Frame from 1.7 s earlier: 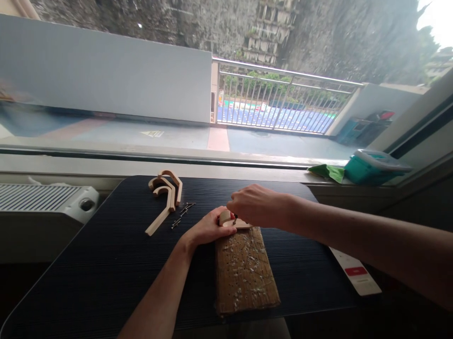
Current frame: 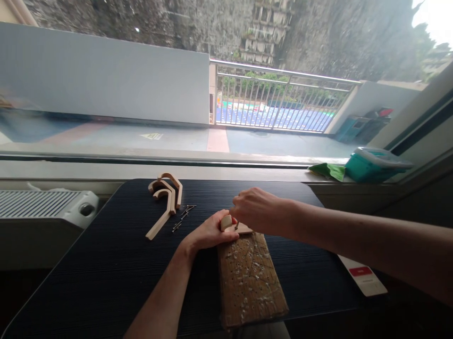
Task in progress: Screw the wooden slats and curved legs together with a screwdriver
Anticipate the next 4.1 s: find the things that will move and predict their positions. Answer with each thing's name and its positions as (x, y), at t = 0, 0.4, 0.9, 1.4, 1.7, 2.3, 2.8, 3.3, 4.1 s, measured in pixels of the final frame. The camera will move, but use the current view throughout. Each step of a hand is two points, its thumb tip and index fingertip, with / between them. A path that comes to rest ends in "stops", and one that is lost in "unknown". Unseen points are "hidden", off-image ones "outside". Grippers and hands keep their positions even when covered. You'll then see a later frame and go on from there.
curved wooden hook with two holes: (241, 229) (242, 231) (241, 230) (248, 230) (256, 229) (271, 229) (271, 226) (275, 225) (271, 232)
black-handled screwdriver: (238, 221) (240, 220) (239, 222) (253, 209) (267, 233) (265, 231) (268, 230) (271, 228) (265, 230)
left hand: (238, 237)/(235, 226) (238, 237)/(235, 228) (238, 237)/(236, 227) (242, 239)/(238, 212) (257, 238)/(258, 238) (264, 240)/(263, 237) (266, 239)/(264, 235) (271, 237)/(268, 233) (260, 241)/(259, 237)
right hand: (244, 216)/(246, 221) (241, 221)/(246, 216) (239, 219)/(243, 220) (251, 215)/(252, 216) (286, 246)/(276, 228) (361, 248)/(346, 240) (368, 254)/(351, 247) (399, 298)/(388, 297) (340, 253)/(320, 246)

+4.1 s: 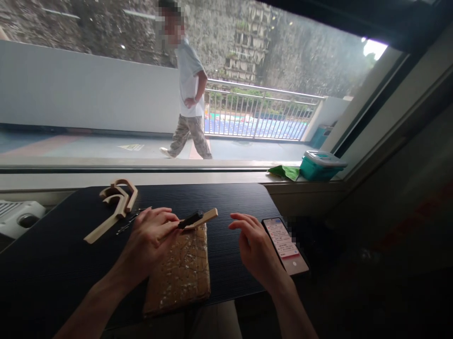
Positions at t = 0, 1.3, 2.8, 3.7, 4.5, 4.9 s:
curved wooden hook with two holes: (195, 223) hidden (181, 225) stops
black-handled screwdriver: (188, 221) (185, 227) (171, 210) (166, 219) (168, 219) (163, 216)
left hand: (179, 230)/(183, 228) (178, 233)/(183, 230) (166, 234)/(170, 225) stops
right hand: (245, 235)/(228, 230) (184, 224)/(186, 211) (169, 213)/(169, 218) (166, 217)/(170, 217) (166, 211)/(174, 213) (167, 214)/(169, 216)

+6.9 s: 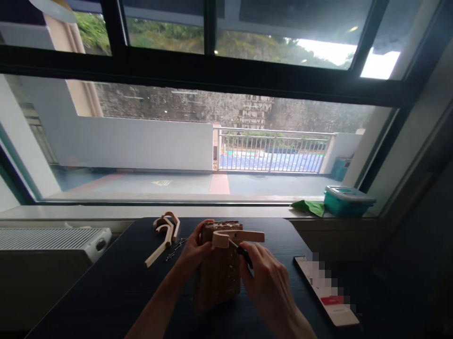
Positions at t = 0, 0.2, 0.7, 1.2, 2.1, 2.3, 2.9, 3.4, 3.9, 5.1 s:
taped cardboard block: (218, 264) (219, 257) (221, 255) (221, 251) (220, 254) (222, 253) (217, 254) (216, 257) (216, 255) (218, 258)
curved wooden hook with two holes: (236, 235) (235, 235) (235, 234) (237, 240) (236, 243) (237, 243) (232, 241) (231, 243) (230, 241) (233, 244)
black-handled screwdriver: (241, 250) (238, 253) (237, 252) (244, 260) (244, 270) (246, 271) (239, 268) (245, 269) (241, 269) (248, 277)
left hand: (218, 242)/(214, 221) (215, 244)/(213, 220) (219, 250)/(215, 223) (223, 251)/(220, 228) (222, 259)/(215, 235) (224, 258)/(218, 236) (221, 260)/(214, 236) (221, 264)/(211, 237) (219, 259)/(212, 237) (222, 264)/(212, 239)
right hand: (246, 255)/(239, 247) (244, 260)/(237, 250) (246, 262)/(238, 249) (250, 265)/(243, 258) (250, 275)/(244, 267) (247, 273)/(242, 269) (245, 275)/(238, 273) (245, 273)/(243, 264) (246, 276)/(241, 268) (253, 289)/(250, 272)

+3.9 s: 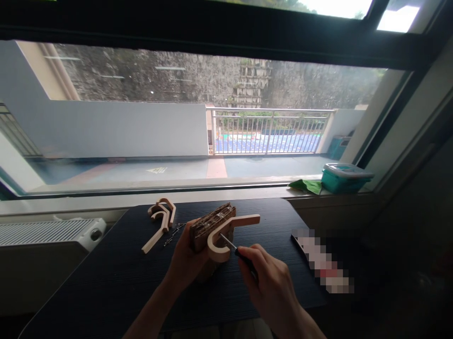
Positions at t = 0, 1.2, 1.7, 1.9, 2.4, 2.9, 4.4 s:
taped cardboard block: (211, 241) (218, 247) (221, 246) (218, 243) (218, 245) (213, 272) (207, 262)
curved wooden hook with two holes: (226, 225) (230, 229) (229, 229) (226, 226) (227, 227) (222, 228) (218, 232)
black-handled screwdriver: (239, 253) (247, 260) (244, 256) (242, 254) (241, 250) (261, 232) (248, 221)
left hand: (216, 244)/(207, 222) (219, 249)/(207, 224) (218, 246)/(209, 226) (217, 246)/(205, 224) (218, 246)/(208, 226) (210, 234)/(205, 224) (213, 244)/(206, 225)
right hand: (245, 260)/(239, 252) (252, 271)/(249, 255) (251, 255)/(248, 268) (244, 261)/(244, 251) (245, 250)/(245, 261) (263, 231)/(259, 242) (240, 224)/(244, 229)

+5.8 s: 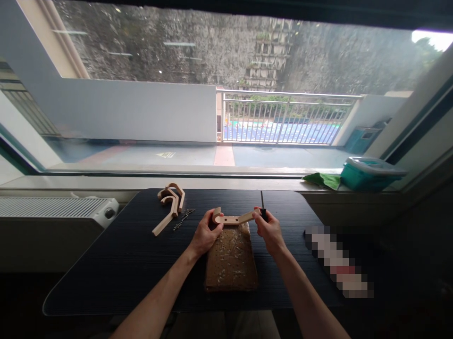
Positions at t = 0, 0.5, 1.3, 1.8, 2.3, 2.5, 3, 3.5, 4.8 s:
curved wooden hook with two holes: (171, 213) (171, 213) (170, 213) (184, 220) (239, 253) (258, 249) (237, 253) (242, 222) (240, 229)
black-handled screwdriver: (263, 212) (264, 212) (277, 228) (287, 235) (255, 278) (285, 253) (283, 250) (272, 229) (265, 234)
left hand: (224, 223)/(221, 213) (224, 223)/(221, 214) (164, 222)/(164, 219) (165, 248)/(169, 234) (243, 279)/(244, 244) (226, 267)/(221, 230) (210, 257)/(215, 243) (217, 224)/(221, 212) (215, 234)/(218, 220)
right hand: (254, 211)/(254, 208) (255, 212)/(256, 209) (270, 230)/(269, 227) (278, 240)/(276, 234) (244, 264)/(247, 248) (264, 244)/(260, 240) (261, 243)/(260, 241) (257, 220)/(258, 218) (254, 224)/(255, 227)

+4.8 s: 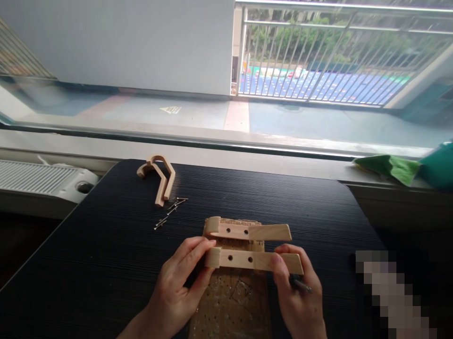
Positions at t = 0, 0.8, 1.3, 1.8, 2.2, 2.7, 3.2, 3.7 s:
curved wooden hook with two holes: (251, 261) (251, 318) outside (245, 324) (244, 300) (245, 299) (247, 326) (248, 304)
black-handled screwdriver: (298, 283) outside outside outside (298, 335) (301, 330) outside outside
left hand: (207, 264)/(214, 245) (192, 317)/(199, 297) (181, 338)/(189, 318) (187, 322)/(194, 303) (191, 298)/(199, 280) (194, 298)/(199, 279) (188, 328)/(195, 303) (190, 307)/(198, 286)
right hand: (277, 257)/(278, 256) (282, 317)/(281, 305) (278, 334)/(276, 325) (278, 319)/(277, 311) (272, 298)/(272, 294) (272, 296)/(273, 292) (278, 320)/(277, 316) (277, 301)/(277, 297)

